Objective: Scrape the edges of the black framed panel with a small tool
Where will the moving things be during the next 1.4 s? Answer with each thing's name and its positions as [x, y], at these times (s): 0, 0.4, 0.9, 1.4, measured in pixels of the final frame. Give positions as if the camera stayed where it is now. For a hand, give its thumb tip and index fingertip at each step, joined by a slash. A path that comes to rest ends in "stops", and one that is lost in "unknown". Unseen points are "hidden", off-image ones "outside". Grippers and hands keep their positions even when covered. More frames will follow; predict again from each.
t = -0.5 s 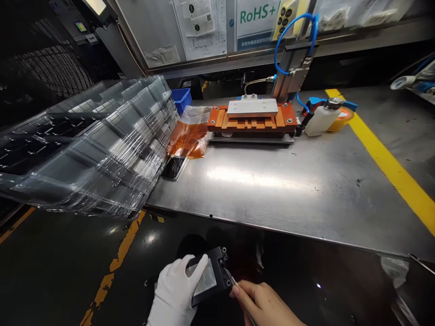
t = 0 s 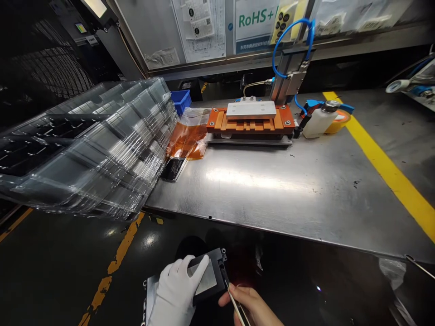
black framed panel: [189, 284] [194, 275] [187, 289] [185, 297]
small metal scraping knife: [237, 306] [245, 292] [255, 276] [256, 276]
left hand: [184, 283]/[205, 257] [180, 274]/[195, 252] [180, 290]/[204, 260] [180, 295]/[209, 268]

